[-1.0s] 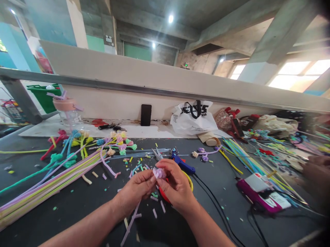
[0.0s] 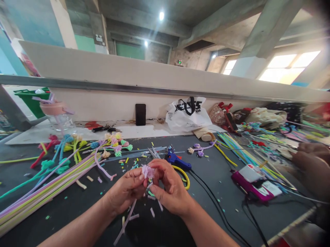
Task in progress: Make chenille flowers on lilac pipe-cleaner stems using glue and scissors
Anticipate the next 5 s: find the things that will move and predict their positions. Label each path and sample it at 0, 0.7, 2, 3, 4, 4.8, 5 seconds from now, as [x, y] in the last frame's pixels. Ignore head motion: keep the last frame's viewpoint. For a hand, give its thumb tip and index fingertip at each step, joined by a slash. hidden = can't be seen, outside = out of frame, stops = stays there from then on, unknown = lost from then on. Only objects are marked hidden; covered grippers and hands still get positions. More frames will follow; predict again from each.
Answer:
lilac pipe-cleaner flower on a stem: [147, 172] [137, 160] [131, 159] [134, 159] [135, 158] stops
blue hot glue gun: [178, 161] [178, 161] [171, 159] [175, 153] [174, 183] [173, 185] [169, 186]
left hand: [145, 176]/[145, 184] [134, 166]/[131, 171] [130, 164]/[127, 170] [131, 164]/[129, 170] [134, 161]/[132, 168] [135, 163]/[133, 169] [135, 164]/[133, 170]
right hand: [153, 188]/[151, 169] [163, 166]/[164, 157] [177, 174]/[173, 171] [178, 158]/[176, 148] [157, 188]/[156, 183] [153, 189]/[154, 189] [150, 191]/[152, 186]

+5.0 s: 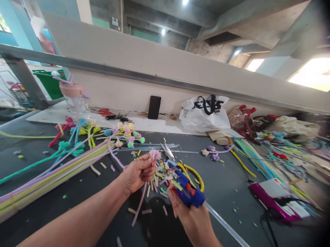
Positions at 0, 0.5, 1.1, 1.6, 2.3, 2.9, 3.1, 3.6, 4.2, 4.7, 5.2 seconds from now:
blue hot glue gun: [188, 189] [185, 188] [185, 187] [185, 188] [186, 188] [184, 189] [187, 188] [226, 184] [217, 223] [207, 220] [229, 231]
right hand: [169, 192]/[170, 186] [169, 191]/[170, 193] [169, 188]/[168, 189] [169, 190]/[168, 191] [168, 189]/[167, 193] [169, 189]/[168, 189] [170, 187]/[169, 192] [211, 188]/[213, 178] [247, 246]/[222, 215] [244, 231]/[214, 206] [175, 203]/[173, 205]

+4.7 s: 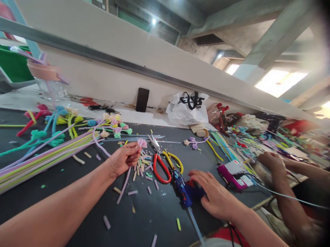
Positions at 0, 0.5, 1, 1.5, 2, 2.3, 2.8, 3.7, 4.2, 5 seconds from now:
lilac pipe-cleaner flower on a stem: [142, 144] [142, 144] [143, 144] [144, 146] [145, 146] [145, 146] [145, 147] [144, 149] [146, 153] [147, 151]
blue hot glue gun: [183, 190] [199, 191] stops
left hand: [140, 148]/[137, 153] [141, 147]/[137, 153] [141, 149]/[138, 154] [143, 150]/[140, 154] [144, 150]/[141, 155] [145, 149]/[142, 156] [145, 151]/[146, 157] [142, 154]/[140, 158] [143, 157]/[144, 160] [145, 155]/[145, 161]
right hand: [210, 196]/[190, 181] [159, 182]/[157, 184] [163, 184]/[154, 186] [153, 149]/[151, 151] [150, 146]/[149, 149] [151, 146]/[150, 150] [153, 147]/[152, 151] [145, 155]/[148, 148] [145, 158]/[149, 153] [153, 160]/[157, 151]

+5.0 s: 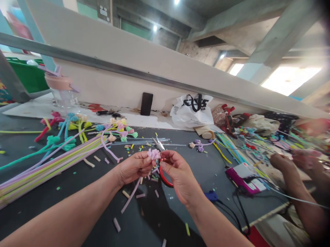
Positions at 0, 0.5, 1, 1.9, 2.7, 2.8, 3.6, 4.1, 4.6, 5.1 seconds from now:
lilac pipe-cleaner flower on a stem: [154, 155] [157, 157] [157, 157] [163, 167] [159, 165] [159, 164] [161, 159] [163, 160] stops
left hand: [152, 158]/[152, 165] [153, 158]/[158, 165] [154, 160]/[156, 165] [163, 170]/[157, 175] [161, 169]/[157, 176] [162, 168]/[159, 176] [158, 163]/[156, 171] [161, 163]/[158, 172] stops
right hand: [160, 163]/[163, 155] [166, 165]/[168, 156] [165, 166]/[167, 157] [162, 169]/[160, 168] [164, 166]/[161, 164] [164, 166]/[162, 164] [173, 166]/[169, 166] [170, 167]/[163, 164] [171, 168]/[167, 167] [168, 168]/[164, 169]

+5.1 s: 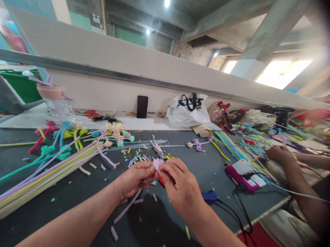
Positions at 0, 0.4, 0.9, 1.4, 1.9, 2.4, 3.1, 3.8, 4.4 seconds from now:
lilac pipe-cleaner flower on a stem: [158, 165] [158, 166] [158, 168] [160, 165] [160, 165] [159, 164] [153, 170] [162, 186] [163, 210]
left hand: [155, 167]/[154, 177] [156, 169]/[157, 177] [156, 170]/[158, 180] [158, 168]/[158, 176] [159, 168]/[160, 177] [156, 167]/[153, 175] [150, 173]/[146, 182] unknown
right hand: [163, 171]/[158, 172] [165, 170]/[161, 173] [164, 170]/[164, 174] [164, 170]/[163, 171] [167, 168]/[165, 172] [175, 167]/[171, 167] [170, 175]/[168, 172] [162, 199]/[163, 175] [170, 203]/[166, 207]

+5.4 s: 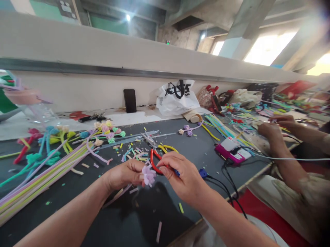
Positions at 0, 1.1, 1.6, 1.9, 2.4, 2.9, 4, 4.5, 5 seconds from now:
lilac pipe-cleaner flower on a stem: [148, 175] [153, 161] [153, 159] [144, 159] [145, 160] [144, 158] [145, 163] [146, 163] [147, 165]
left hand: [146, 178]/[146, 187] [152, 166]/[150, 175] [152, 164]/[148, 174] [142, 165]/[141, 173] [142, 167]/[142, 174] [143, 165]/[140, 173] [141, 170]/[138, 179] [143, 169]/[146, 178] [144, 170]/[148, 175]
right hand: [162, 167]/[158, 168] [156, 164]/[153, 164] [158, 163]/[154, 167] [170, 160]/[165, 161] [153, 166]/[152, 169] [153, 165]/[151, 167] [153, 168]/[149, 170] [155, 161]/[153, 169] [158, 162]/[154, 166]

